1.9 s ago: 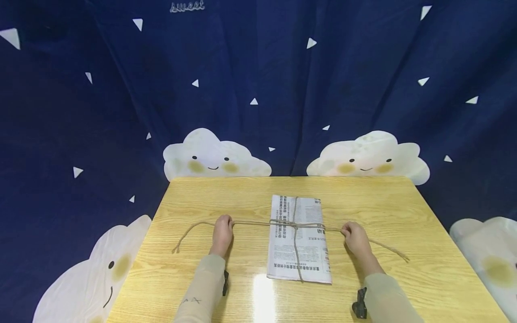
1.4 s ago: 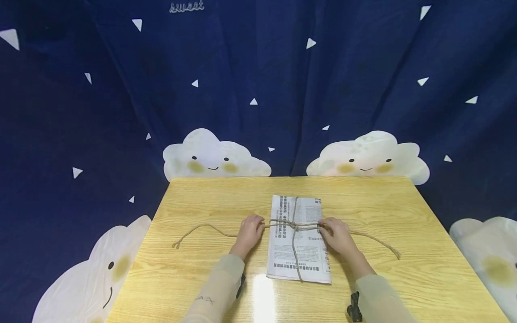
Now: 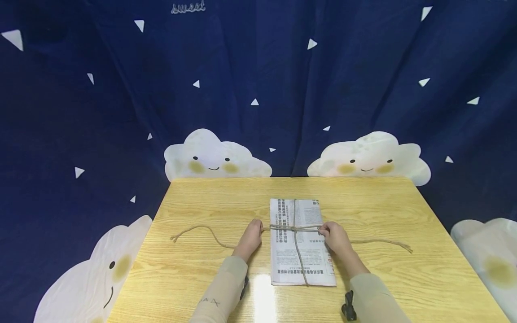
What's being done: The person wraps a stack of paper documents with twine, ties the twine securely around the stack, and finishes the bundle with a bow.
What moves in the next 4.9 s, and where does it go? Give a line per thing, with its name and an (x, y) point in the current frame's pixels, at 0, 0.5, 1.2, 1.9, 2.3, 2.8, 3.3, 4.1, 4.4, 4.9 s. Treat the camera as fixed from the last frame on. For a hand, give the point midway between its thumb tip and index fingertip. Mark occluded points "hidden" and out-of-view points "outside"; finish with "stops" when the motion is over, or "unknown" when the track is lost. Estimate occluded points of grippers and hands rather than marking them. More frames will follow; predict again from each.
left hand: (265, 229) (263, 230) (266, 227) (258, 224) (278, 217) (281, 219) (283, 220) (282, 227) (284, 223) (284, 228)

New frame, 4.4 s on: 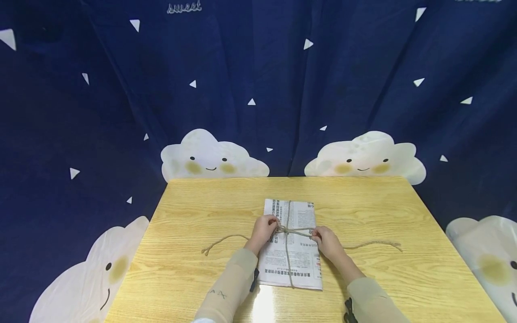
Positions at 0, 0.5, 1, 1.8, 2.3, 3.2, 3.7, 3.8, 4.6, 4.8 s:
right hand: (314, 237) (314, 237) (313, 238) (318, 228) (345, 227) (334, 215) (303, 225) (303, 223) (313, 226) (312, 223)

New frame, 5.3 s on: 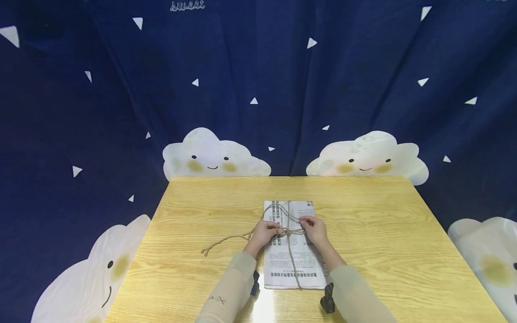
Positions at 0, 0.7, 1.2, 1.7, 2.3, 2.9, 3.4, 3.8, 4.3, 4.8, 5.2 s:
left hand: (285, 229) (285, 229) (289, 225) (291, 226) (292, 229) (255, 223) (264, 216) (278, 232) (288, 242) (267, 221) (267, 221)

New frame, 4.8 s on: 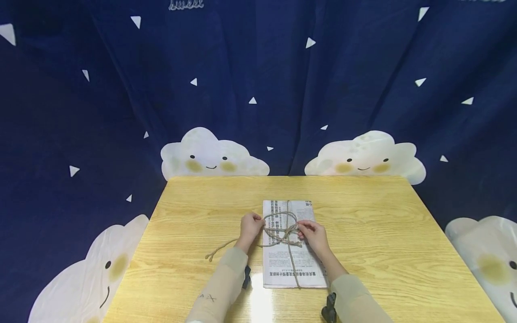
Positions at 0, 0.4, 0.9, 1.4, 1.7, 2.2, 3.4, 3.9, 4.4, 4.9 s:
left hand: (266, 221) (266, 220) (273, 231) (284, 238) (279, 228) (282, 220) (282, 231) (284, 232) (287, 221) (282, 229)

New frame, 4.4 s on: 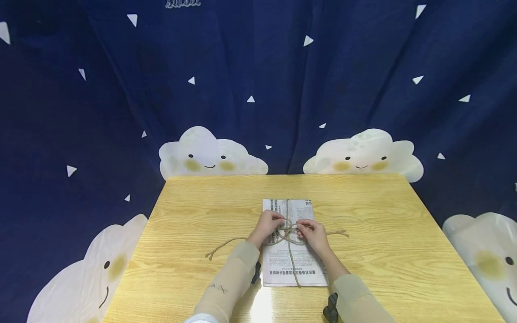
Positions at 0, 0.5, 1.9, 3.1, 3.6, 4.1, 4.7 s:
left hand: (286, 220) (281, 228) (286, 229) stops
right hand: (299, 224) (299, 224) (289, 262) (310, 250) (306, 228) (300, 220) (296, 223)

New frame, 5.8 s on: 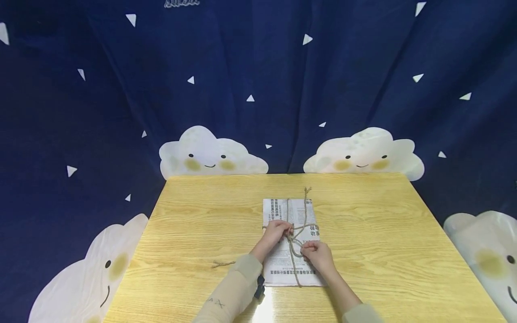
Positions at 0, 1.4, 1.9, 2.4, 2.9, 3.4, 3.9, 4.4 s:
brown twine: (290, 234) (290, 232) (287, 228) stops
left hand: (293, 226) (292, 227) (277, 223) (269, 224) (265, 225) (262, 227) stops
right hand: (304, 249) (306, 237) (306, 221) (310, 218) (313, 216) (318, 219) (319, 221) (311, 199)

